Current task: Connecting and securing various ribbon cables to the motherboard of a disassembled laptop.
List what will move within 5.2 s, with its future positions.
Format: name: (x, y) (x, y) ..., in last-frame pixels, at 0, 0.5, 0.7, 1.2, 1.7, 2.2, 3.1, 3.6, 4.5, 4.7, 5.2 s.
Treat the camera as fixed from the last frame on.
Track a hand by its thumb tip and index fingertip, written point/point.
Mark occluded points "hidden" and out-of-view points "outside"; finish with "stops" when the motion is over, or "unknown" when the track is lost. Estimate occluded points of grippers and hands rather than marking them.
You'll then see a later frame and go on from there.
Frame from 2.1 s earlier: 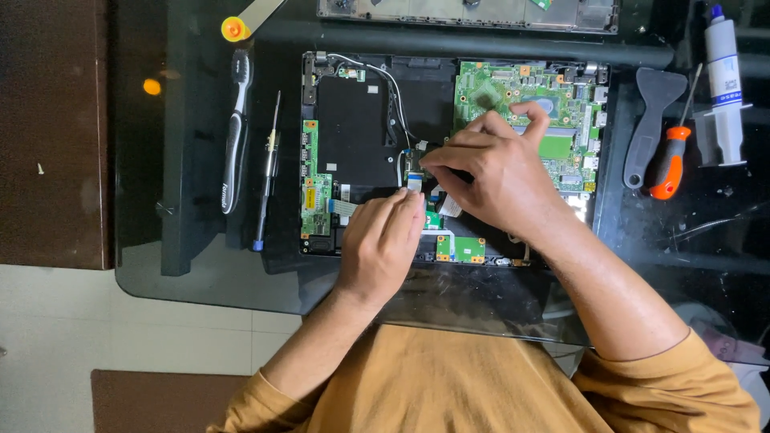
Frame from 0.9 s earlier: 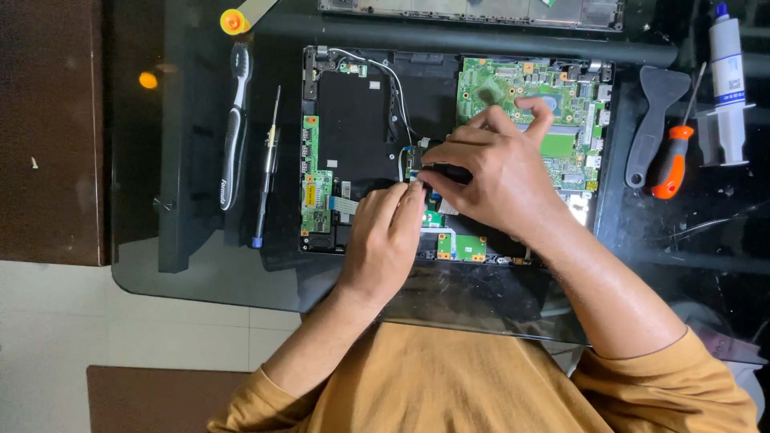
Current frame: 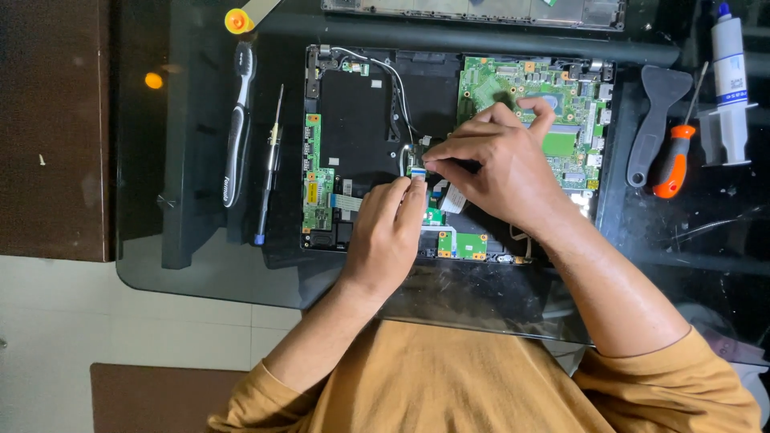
left hand: (422, 198)/(425, 181) (423, 195)/(424, 182) (423, 194)/(422, 183) (425, 192)/(422, 185) (407, 167)/(393, 153) (406, 157)/(405, 155) (390, 164)/(392, 166) (392, 160)/(390, 151) (389, 160)/(385, 152) (396, 159)/(390, 146) (400, 151)/(406, 141)
right hand: (432, 162)/(432, 159) (433, 168)/(432, 169) (436, 169)/(434, 170) (443, 173)/(434, 172) (449, 172)/(440, 180) (453, 153)/(445, 155) (423, 157)/(420, 149) (423, 162)/(423, 152) (417, 162)/(418, 144) (428, 168)/(431, 148) (429, 163)/(437, 152)

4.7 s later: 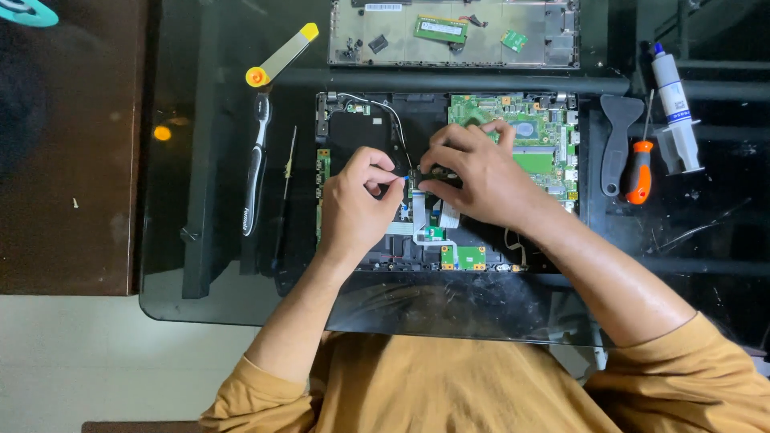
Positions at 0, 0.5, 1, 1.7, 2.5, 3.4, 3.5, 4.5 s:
left hand: (399, 180)/(393, 169) (402, 174)/(406, 165) (401, 171)/(404, 160) (396, 167)/(406, 161) (403, 172)/(408, 165) (403, 178)/(411, 179) stops

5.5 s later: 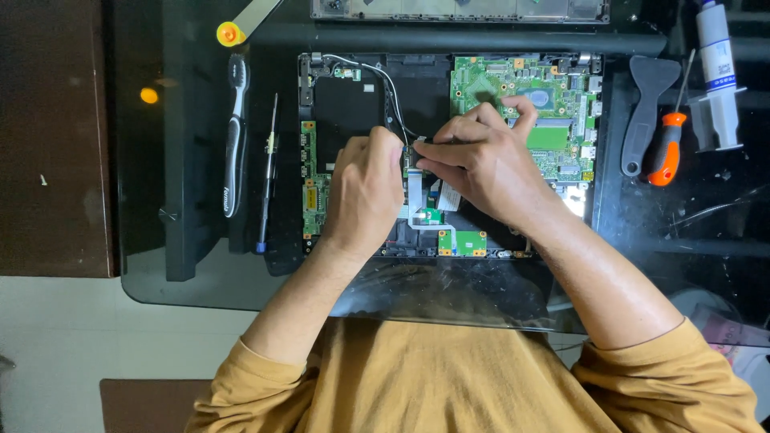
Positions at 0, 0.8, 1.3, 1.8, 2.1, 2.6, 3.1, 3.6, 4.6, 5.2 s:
left hand: (396, 149)/(400, 155) (395, 153)/(400, 164) (395, 152)/(402, 162) (393, 154)/(402, 163) (391, 152)/(402, 164) (394, 151)/(403, 161) (396, 152)/(398, 162) (377, 154)/(393, 147) (377, 159)/(397, 154) (371, 154)/(392, 151)
right hand: (423, 157)/(425, 153) (424, 159)/(426, 147) (423, 158)/(423, 148) (423, 158)/(425, 149) (422, 157)/(424, 148) (422, 157)/(424, 150) (421, 158)/(422, 143) (420, 157)/(417, 148) (423, 155)/(417, 151) (425, 155)/(425, 135)

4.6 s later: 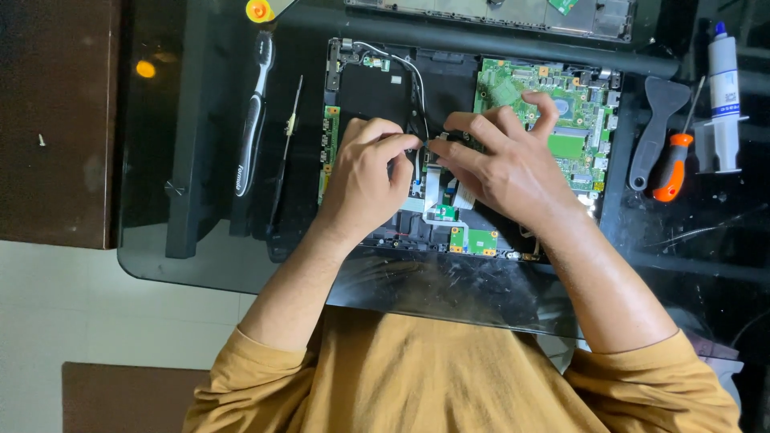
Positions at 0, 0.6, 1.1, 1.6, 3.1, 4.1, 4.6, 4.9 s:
small green Wi-Fi card: (562, 5) (562, 5) (562, 5) (562, 5) (562, 5) outside (437, 211) (432, 209)
left hand: (399, 152)/(419, 149) (395, 146)/(415, 145) (399, 151)/(419, 148) (400, 150)/(419, 144) (263, 136)/(226, 123) (237, 137)/(225, 136) (430, 232)/(422, 192) (423, 216)/(423, 195)
right hand: (445, 152)/(440, 148) (447, 152)/(450, 133) (457, 143)/(460, 127) (469, 130)/(472, 115) (673, 181)/(701, 170) outside (445, 212)/(446, 210) (442, 215)/(436, 203)

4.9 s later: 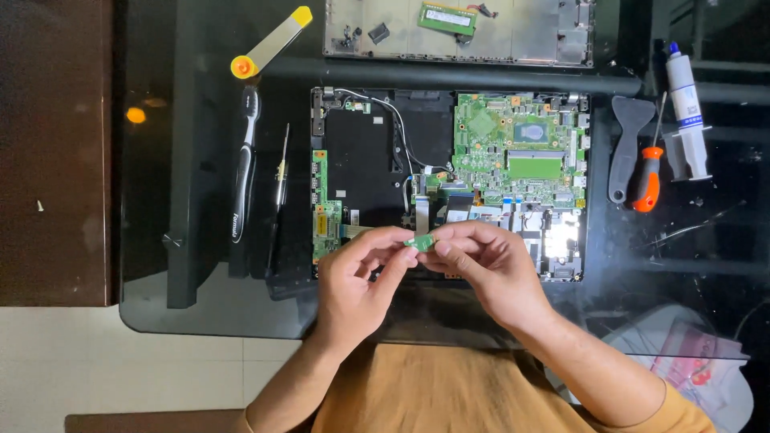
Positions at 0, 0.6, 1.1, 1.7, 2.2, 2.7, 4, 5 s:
small green Wi-Fi card: (421, 243) (425, 253) (403, 180) (406, 183) stops
thin black screwdriver with blue cap: (278, 198) (278, 198) (278, 198) (278, 198) (278, 198) (278, 198) (274, 196) (441, 266)
left hand: (413, 252)/(411, 232) (418, 262)/(420, 253) (399, 190)/(403, 178) (400, 191)/(393, 185) (401, 192)/(390, 193) (404, 194)/(392, 198) (272, 218)/(265, 216) (404, 298)/(397, 293)
right hand: (431, 248)/(425, 236) (436, 269)/(441, 236) (436, 218)/(438, 180) (433, 215)/(435, 185) (436, 217)/(434, 189) (433, 220)/(434, 188) (431, 228)/(428, 188) (460, 270)/(475, 268)

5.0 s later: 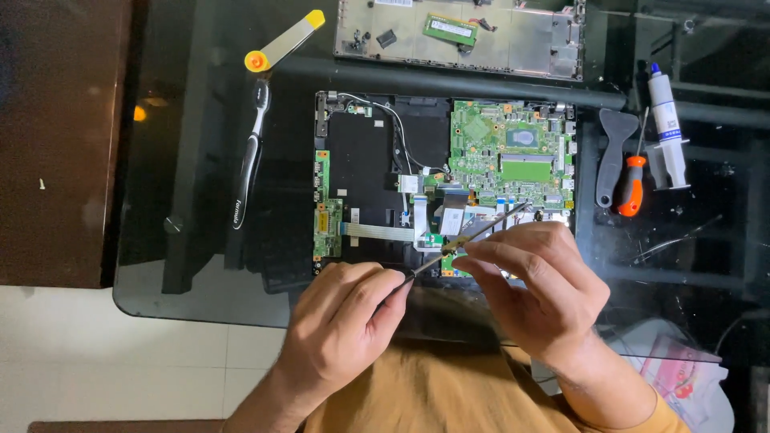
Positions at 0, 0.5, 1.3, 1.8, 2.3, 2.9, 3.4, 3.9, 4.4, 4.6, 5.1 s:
thin black screwdriver with blue cap: (439, 255) (438, 257) (441, 247) (446, 244) (450, 245) (455, 249) (451, 249) (454, 251) (451, 254) (450, 250) (446, 249)
left hand: (403, 284)/(397, 277) (401, 278)/(401, 282) (414, 273)/(407, 264) (404, 267)/(410, 260) (427, 269)/(413, 260) (432, 279)/(420, 262) (434, 277)/(422, 263) (436, 279)/(425, 264) (436, 279)/(425, 267) (436, 275)/(424, 264) (431, 273)/(424, 261)
right hand: (457, 256)/(473, 252) (462, 246)/(465, 257) (471, 232)/(473, 244) (472, 233)/(478, 242) (462, 238)/(480, 240) (462, 240)/(482, 240) (474, 234)/(482, 241) (490, 230)/(481, 243) (490, 229)/(482, 242) (480, 228)/(482, 237) (477, 236)/(471, 233)

